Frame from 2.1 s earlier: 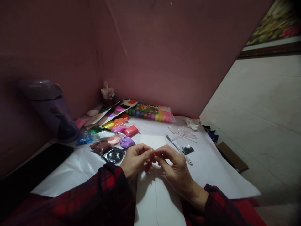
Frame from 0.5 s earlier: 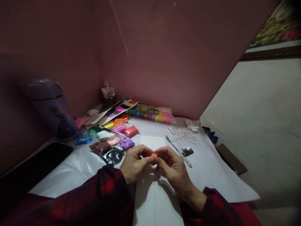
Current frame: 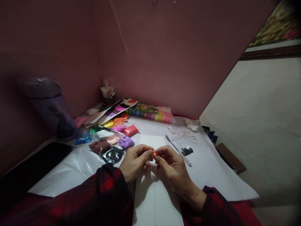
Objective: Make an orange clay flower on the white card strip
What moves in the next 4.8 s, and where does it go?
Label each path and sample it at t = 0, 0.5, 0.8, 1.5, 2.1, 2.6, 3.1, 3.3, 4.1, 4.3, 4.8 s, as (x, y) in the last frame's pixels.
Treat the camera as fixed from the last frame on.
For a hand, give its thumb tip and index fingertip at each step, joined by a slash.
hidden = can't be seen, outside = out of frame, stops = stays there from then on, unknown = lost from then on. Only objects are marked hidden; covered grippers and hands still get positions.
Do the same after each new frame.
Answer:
left hand: (155, 151)/(155, 152) (156, 150)/(154, 155) (157, 154)/(154, 157) (157, 158)/(153, 154) (157, 156)/(154, 157) (158, 153)/(154, 156) (155, 150)/(153, 151) (156, 151)/(152, 156) (158, 154)/(153, 153) (156, 150)/(154, 152) (159, 155)/(154, 155)

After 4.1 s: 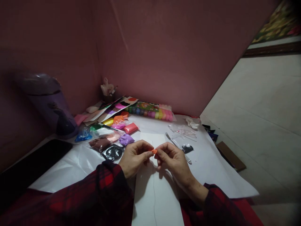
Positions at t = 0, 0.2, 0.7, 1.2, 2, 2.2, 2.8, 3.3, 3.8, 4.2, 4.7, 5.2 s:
right hand: (157, 148)/(158, 153) (156, 149)/(158, 151) (156, 150)/(157, 152) (157, 149)/(157, 152) (156, 151)/(158, 153) (157, 149)/(158, 153) (155, 150)/(158, 153) (157, 148)/(158, 153) (156, 152)/(155, 149) (156, 153)/(155, 149) stops

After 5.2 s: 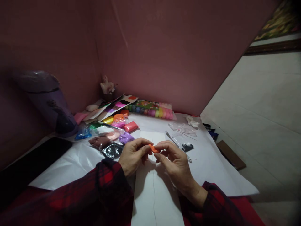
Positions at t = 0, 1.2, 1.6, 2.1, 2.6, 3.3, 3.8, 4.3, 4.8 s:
left hand: (155, 145)/(153, 146) (156, 147)/(152, 147) (157, 147)/(152, 150) (157, 146)/(153, 149) (158, 148)/(153, 151) stops

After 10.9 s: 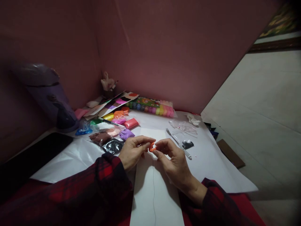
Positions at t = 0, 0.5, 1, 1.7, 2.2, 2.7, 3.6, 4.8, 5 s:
left hand: (155, 144)/(155, 141) (157, 147)/(155, 140) (158, 149)/(157, 146) (157, 147)/(156, 141) (156, 146)/(155, 137) (158, 147)/(157, 146) (155, 142)/(153, 142) (159, 145)/(157, 145) (159, 144)/(156, 146)
right hand: (155, 150)/(155, 148) (156, 150)/(151, 146) (157, 146)/(157, 148) (156, 149)/(155, 149) (159, 146)/(158, 144) (157, 145)/(156, 148) (158, 148)/(154, 144) (158, 145)/(155, 142) (160, 145)/(156, 142)

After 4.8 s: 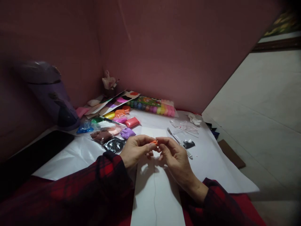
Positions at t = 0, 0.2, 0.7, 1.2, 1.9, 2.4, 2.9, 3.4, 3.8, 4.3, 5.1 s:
left hand: (161, 144)/(159, 144) (161, 143)/(157, 145) (162, 147)/(159, 141) (160, 145)/(154, 145) (160, 144)/(157, 148) (159, 144)/(161, 147) (160, 142)/(157, 147) (158, 140)/(155, 150) (161, 145)/(158, 149) (158, 141)/(155, 144) (156, 141)/(155, 144)
right hand: (160, 144)/(156, 141) (161, 144)/(157, 141) (158, 147)/(155, 142) (156, 149)/(153, 146) (155, 149)/(156, 143) (159, 145)/(158, 146) (158, 146)/(154, 144) (157, 147)/(153, 147) (160, 146)/(155, 143) (158, 148)/(152, 145) (156, 148)/(154, 141)

